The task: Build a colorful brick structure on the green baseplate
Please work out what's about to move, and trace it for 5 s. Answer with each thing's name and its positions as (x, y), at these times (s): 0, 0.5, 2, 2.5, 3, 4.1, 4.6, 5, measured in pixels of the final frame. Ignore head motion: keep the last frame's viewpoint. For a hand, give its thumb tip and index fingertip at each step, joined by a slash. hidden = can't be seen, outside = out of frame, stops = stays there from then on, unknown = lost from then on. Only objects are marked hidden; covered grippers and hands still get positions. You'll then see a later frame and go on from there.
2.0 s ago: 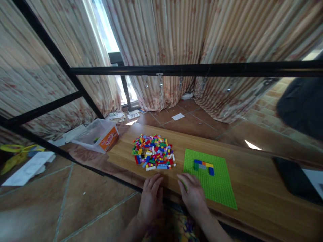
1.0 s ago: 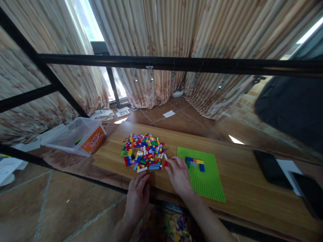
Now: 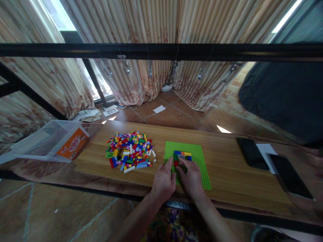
left hand: (174, 174)/(173, 158) (169, 171)/(170, 157) (170, 170)/(176, 162) (174, 172)/(174, 159) (181, 175)/(176, 161) (172, 189)/(172, 175) (173, 186)/(174, 172) unknown
right hand: (178, 166)/(178, 160) (184, 169)/(182, 164) (183, 175)/(176, 164) (206, 184)/(201, 175) (209, 190)/(204, 179) (210, 188)/(207, 180) (177, 180)/(174, 174) (136, 166)/(131, 164)

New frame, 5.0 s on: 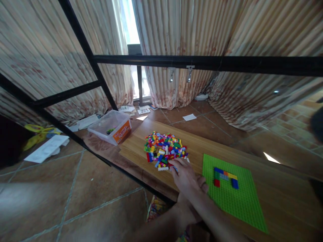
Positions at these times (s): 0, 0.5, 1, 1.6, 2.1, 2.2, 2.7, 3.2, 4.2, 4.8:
blue rectangular brick: hidden hidden (194, 168) (226, 183) (221, 184) stops
right hand: (172, 166)/(167, 163) (158, 159)/(156, 155) (192, 169)/(190, 163) (230, 185)/(226, 182) (229, 189)/(221, 181) (228, 188)/(220, 181) (226, 186)/(220, 181) (226, 187)/(219, 181) (264, 218)/(257, 205) (258, 218)/(250, 208)

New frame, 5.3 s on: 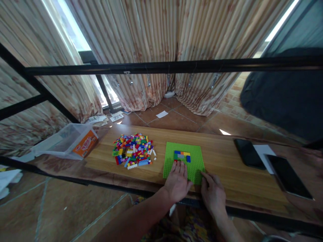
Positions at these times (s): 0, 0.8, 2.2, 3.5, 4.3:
left hand: (193, 182)/(186, 166) (116, 168)/(116, 161) (108, 152)/(107, 148) stops
right hand: (204, 178)/(201, 173) (187, 175)/(186, 170) (132, 144)/(131, 144) (192, 166)/(188, 164) (192, 167)/(191, 163)

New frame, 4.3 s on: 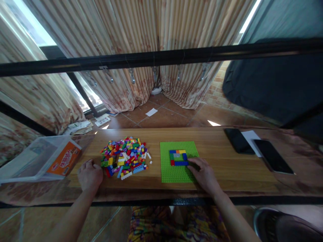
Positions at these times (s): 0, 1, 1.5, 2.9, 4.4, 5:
blue rectangular brick: (185, 163) (148, 160) (148, 158) stops
left hand: (95, 164)/(92, 160) (95, 166)/(93, 161) (95, 167)/(94, 161) (108, 164)/(104, 156) (180, 166)/(182, 153) (180, 166)/(181, 154)
right hand: (189, 165)/(187, 161) (149, 161)/(149, 160) (137, 147)/(134, 145) (189, 166)/(184, 159) (189, 163)/(186, 163) (189, 163)/(186, 163)

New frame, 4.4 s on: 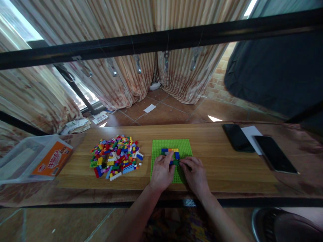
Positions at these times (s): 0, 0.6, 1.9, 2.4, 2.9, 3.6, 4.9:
left hand: (172, 166)/(174, 152) (172, 166)/(174, 153) (187, 183)/(181, 166) (188, 184)/(181, 165) (165, 191)/(166, 175) (132, 194)/(133, 180) (112, 179)/(111, 174)
right hand: (182, 162)/(179, 163) (181, 162)/(179, 163) (193, 169)/(190, 165) (192, 170)/(189, 167) (188, 162)/(184, 158) (159, 173)/(154, 170) (131, 185)/(127, 185)

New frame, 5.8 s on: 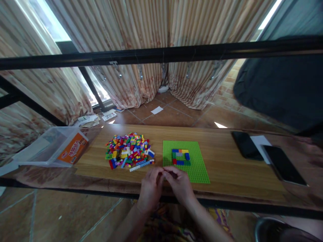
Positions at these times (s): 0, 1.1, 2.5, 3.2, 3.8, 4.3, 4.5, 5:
small yellow brick: (164, 169) (189, 159) hidden hidden hidden (189, 159) (189, 159) (191, 160)
left hand: (162, 174)/(165, 173) (184, 166)/(188, 159) (184, 168)/(188, 159) (184, 168)/(188, 159) (184, 168)/(189, 159) (184, 167)/(188, 158) (182, 165)/(185, 156) (183, 166)/(187, 159)
right hand: (164, 172)/(161, 171) (192, 158)/(189, 160) (190, 159)/(187, 161) (190, 159)/(188, 161) (190, 159)/(188, 162) (191, 159)/(189, 162) (192, 159)/(189, 162) (194, 160)/(192, 162)

